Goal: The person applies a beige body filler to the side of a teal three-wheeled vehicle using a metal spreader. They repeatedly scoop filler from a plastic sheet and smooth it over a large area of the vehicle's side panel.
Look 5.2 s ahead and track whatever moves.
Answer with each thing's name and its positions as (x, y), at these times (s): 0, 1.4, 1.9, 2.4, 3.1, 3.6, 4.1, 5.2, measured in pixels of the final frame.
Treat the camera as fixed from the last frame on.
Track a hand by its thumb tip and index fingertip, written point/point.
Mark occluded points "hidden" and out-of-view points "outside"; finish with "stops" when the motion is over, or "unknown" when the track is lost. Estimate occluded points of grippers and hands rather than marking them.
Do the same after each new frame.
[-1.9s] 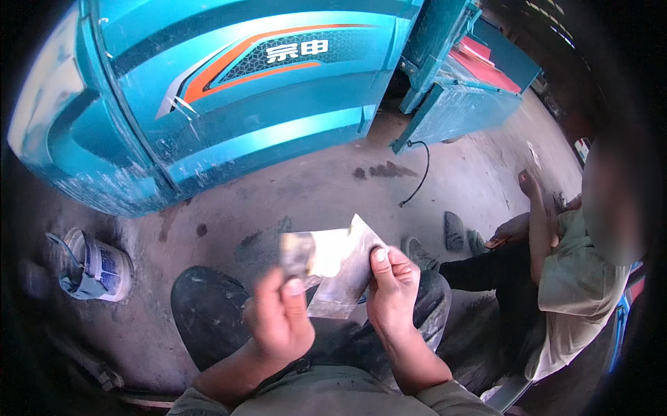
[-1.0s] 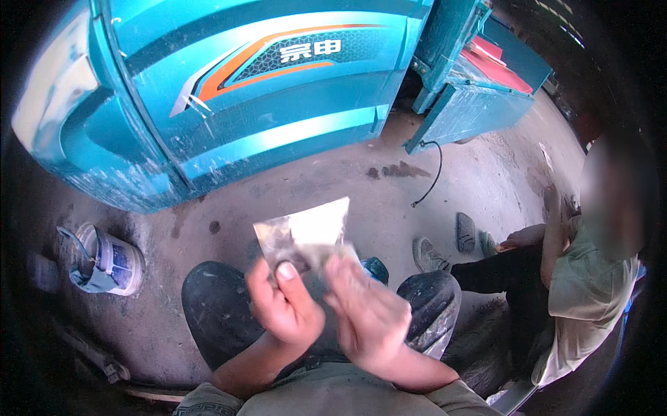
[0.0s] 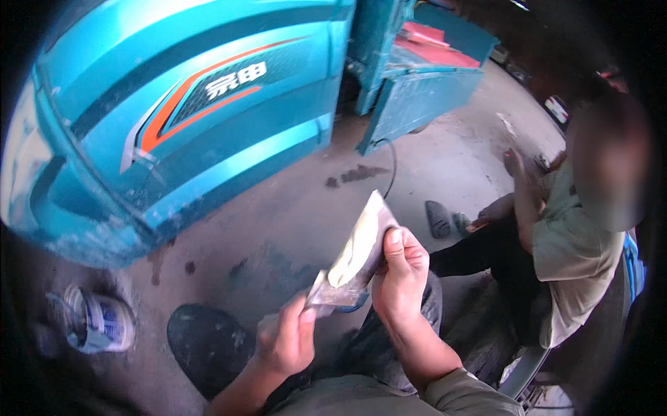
metal mixing plate for filler: (321, 295) (296, 286) (254, 253) (272, 268) (294, 289) (254, 264) (254, 275) (249, 275)
metal spreader: (356, 253) (321, 277) (287, 276) (378, 260) (335, 298) (285, 301) (363, 270) (343, 238)
left hand: (309, 311)/(306, 292) (265, 288)/(266, 268) (246, 292)/(232, 272) (228, 287)/(231, 263) (247, 289)/(255, 267) (235, 294)/(223, 274) (207, 296)/(208, 268) (231, 309)/(218, 290)
right hand: (394, 227)/(377, 240) (351, 304)/(335, 283) (295, 307)/(288, 281) (401, 260)/(393, 261) (336, 300)/(326, 279) (294, 326)/(284, 306) (390, 263)/(382, 267) (350, 260)/(351, 239)

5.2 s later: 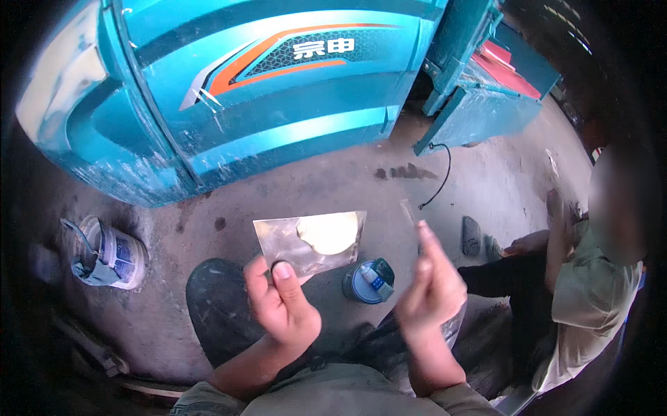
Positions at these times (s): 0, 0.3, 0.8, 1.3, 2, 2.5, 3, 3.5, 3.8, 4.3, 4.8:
metal mixing plate for filler: (310, 241) (317, 245) (326, 240) (347, 272) (325, 225) (326, 237) (363, 278) (334, 242) (321, 230) (316, 241) (371, 284)
metal spreader: (414, 227) (372, 275) (392, 272) (433, 215) (356, 265) (438, 252) (417, 241) (428, 255) (358, 263) (419, 264) (438, 233)
left hand: (282, 273)/(271, 250) (288, 260)/(293, 238) (279, 259)/(274, 226) (318, 277)/(320, 260) (301, 253)/(293, 232) (269, 240)/(276, 215) (344, 288)/(343, 267) (290, 247)/(295, 225) (301, 259)/(294, 237) (266, 249)/(274, 226) (344, 290)/(345, 271)
right hand: (415, 250)/(421, 230) (374, 330)/(374, 295) (430, 259)/(418, 268) (464, 236)/(444, 230) (353, 290)/(359, 264) (446, 263)/(438, 263) (461, 228)/(442, 236) (419, 260)/(414, 251) (346, 288)/(352, 262) (439, 264)/(430, 266) (478, 232)/(462, 229)

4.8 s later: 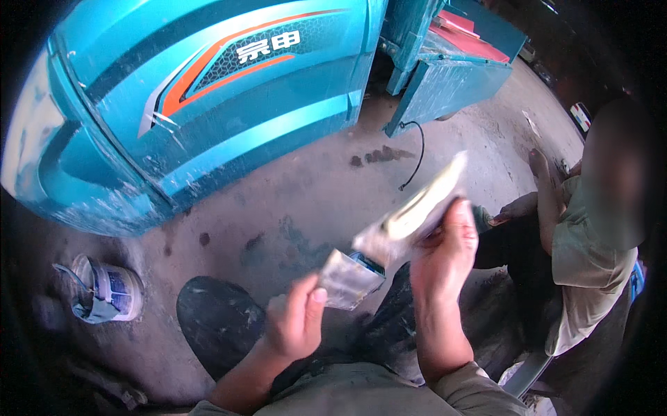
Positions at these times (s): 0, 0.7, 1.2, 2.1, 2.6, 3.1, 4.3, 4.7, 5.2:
metal mixing plate for filler: (348, 281) (288, 240) (341, 266) (391, 326) (351, 310) (282, 289) (329, 284) (324, 270) (309, 279)
metal spreader: (413, 216) (394, 248) (430, 206) (424, 223) (367, 277) (353, 260) (359, 255) (379, 240) (354, 265)
left hand: (321, 291)/(320, 271) (250, 267)/(246, 237) (309, 278)/(310, 256) (356, 296)/(371, 290) (313, 284)/(328, 275) (274, 273)/(293, 267) (314, 295)/(308, 281) (282, 272)/(293, 256) (266, 282)/(274, 262)
right hand: (457, 209)/(438, 209) (420, 237)/(409, 244) (470, 232)/(444, 225) (421, 191)/(406, 191) (363, 268)/(358, 284) (376, 227)/(366, 235) (389, 238)/(394, 242) (411, 258)/(398, 239) (365, 304)/(357, 288)

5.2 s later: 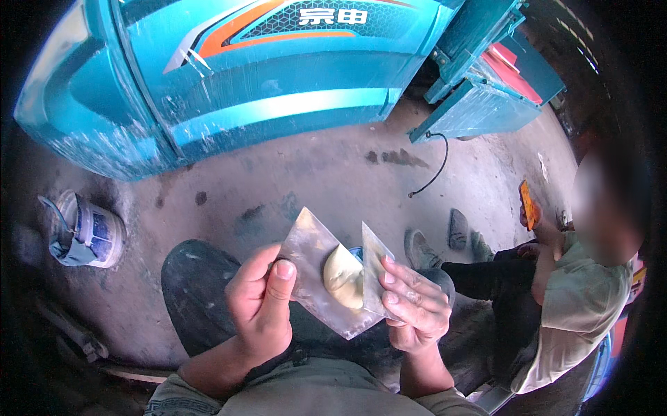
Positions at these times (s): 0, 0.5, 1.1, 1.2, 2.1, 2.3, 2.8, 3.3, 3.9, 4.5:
metal mixing plate for filler: (328, 274) (335, 289) (362, 328) (375, 338) (280, 240) (240, 236) (147, 209) (40, 199) (33, 187) (52, 187)
metal spreader: (379, 268) (421, 254) (425, 245) (431, 235) (440, 236) (441, 199) (380, 162) (51, 108) (45, 110) (73, 179)
left hand: (281, 269)/(291, 247) (292, 258)/(309, 241) (330, 282)/(346, 277) (356, 299)/(368, 298) (231, 227)/(244, 216) (189, 227)/(198, 218) (101, 213)/(109, 203) (28, 202)/(31, 193) (25, 179)/(29, 165) (37, 192)/(45, 188)
right hand: (382, 310)/(378, 293) (445, 259)/(437, 258) (431, 224)/(416, 207) (431, 211)/(417, 183) (468, 215)/(453, 213) (465, 179)/(441, 178) (398, 147)/(388, 137) unknown

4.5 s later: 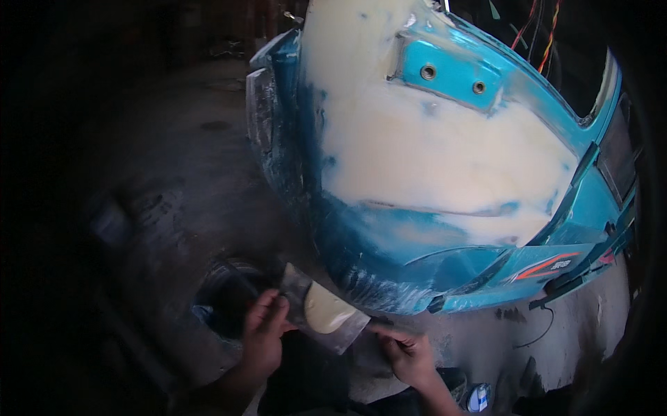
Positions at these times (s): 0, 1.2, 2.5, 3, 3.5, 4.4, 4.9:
metal mixing plate for filler: (321, 310) (366, 332) (421, 328) (430, 327) (434, 324) (410, 336) (402, 343)
metal spreader: (388, 329) (384, 379) (424, 371) (430, 370) (438, 361) (415, 387) (416, 384)
white and blue bucket with rag: (229, 300) (229, 300) (181, 338) (155, 340) stops
left hand: (277, 298)/(284, 292) (264, 286)/(262, 276) (145, 319)/(144, 330) (127, 293)/(115, 302) outside (282, 311)/(283, 306) (251, 374)/(249, 371)
right hand: (386, 345)/(376, 324) (392, 366)/(389, 361) (440, 362)/(433, 359) (447, 359)/(444, 364) (448, 358)/(446, 362) (430, 367)/(425, 366) (424, 368)/(418, 366)

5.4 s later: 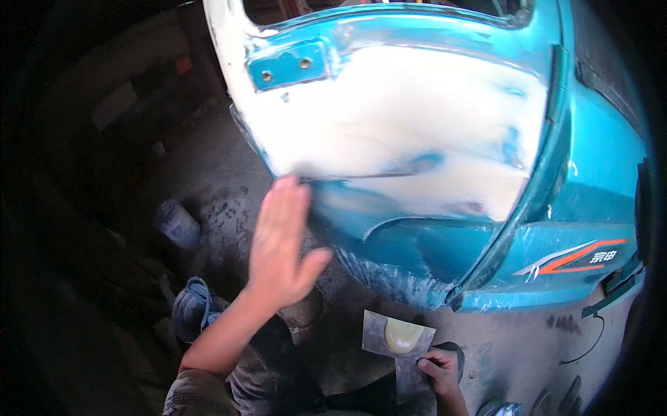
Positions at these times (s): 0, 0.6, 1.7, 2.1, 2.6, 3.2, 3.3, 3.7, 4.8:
metal mixing plate for filler: (398, 336) (382, 336) (352, 365) (348, 356) (350, 358) (349, 359) (349, 359) (346, 353) (344, 349)
metal spreader: (413, 379) (380, 377) (295, 389) (296, 382) (299, 382) (298, 382) (297, 383) (294, 378) (294, 373)
left hand: (325, 248)/(293, 184) (372, 224)/(361, 171) (339, 257)/(335, 260) (337, 242)/(341, 254) (338, 241)/(344, 254) (331, 248)/(342, 259) (327, 260)/(337, 268) (332, 239)/(336, 246) (338, 250)/(339, 250)
right hand: (419, 363)/(416, 361) (394, 367)/(393, 364) (319, 396)/(325, 391) (318, 388)/(326, 384) (321, 389)/(327, 385) (319, 390)/(324, 385) (319, 390)/(324, 385) (317, 385)/(322, 380) (317, 380)/(323, 375)

